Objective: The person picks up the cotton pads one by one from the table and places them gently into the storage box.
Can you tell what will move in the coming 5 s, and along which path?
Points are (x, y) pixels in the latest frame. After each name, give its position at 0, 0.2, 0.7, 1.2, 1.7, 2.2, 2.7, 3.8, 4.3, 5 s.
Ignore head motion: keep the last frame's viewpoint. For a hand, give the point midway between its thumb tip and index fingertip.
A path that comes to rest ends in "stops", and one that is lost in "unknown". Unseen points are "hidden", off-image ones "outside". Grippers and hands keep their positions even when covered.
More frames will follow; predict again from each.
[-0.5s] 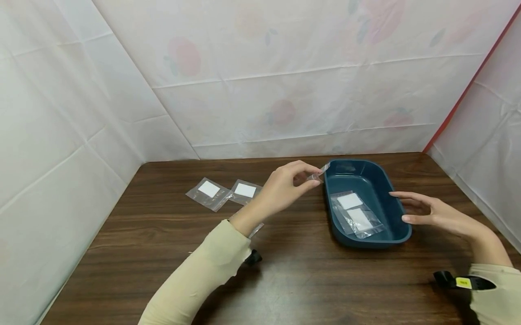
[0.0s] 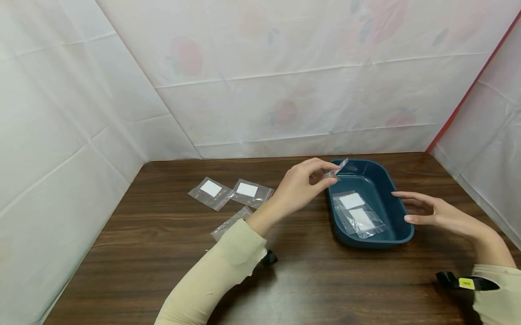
clear bag with white cotton pad: (334, 172) (340, 170) (350, 167) (369, 176) (375, 188) (374, 200) (377, 208) (375, 224) (369, 223) (367, 223)
left hand: (332, 175) (337, 173) (349, 169) (367, 179) (376, 193) (378, 203) (382, 215) (378, 217) (363, 214) (332, 215)

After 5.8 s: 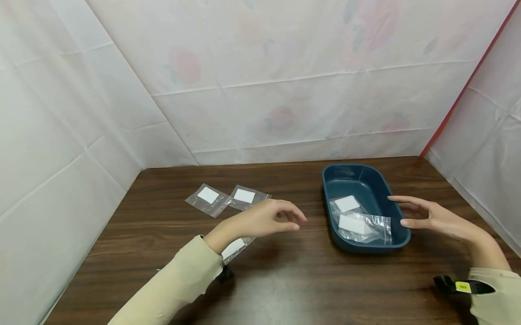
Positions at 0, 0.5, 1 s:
left hand: (295, 227) (275, 222) (257, 222)

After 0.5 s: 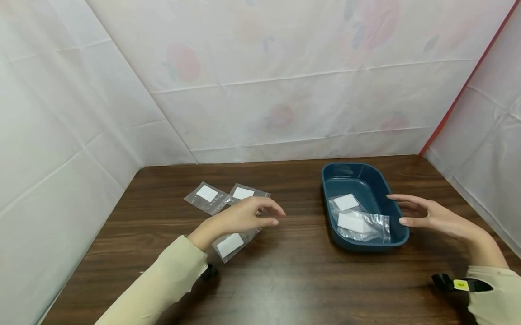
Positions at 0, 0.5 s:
left hand: (274, 221) (256, 221)

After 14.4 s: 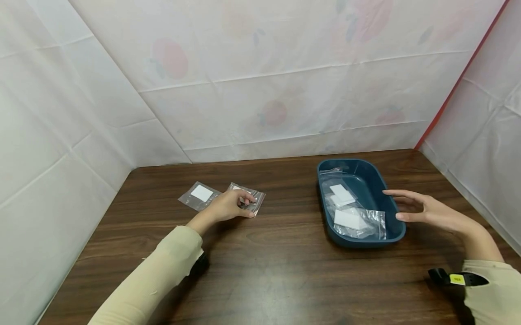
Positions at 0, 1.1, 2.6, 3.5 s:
clear bag with white cotton pad: (247, 198) (246, 194) (269, 184) (300, 173)
left hand: (248, 210) (242, 202) (263, 190) (293, 181)

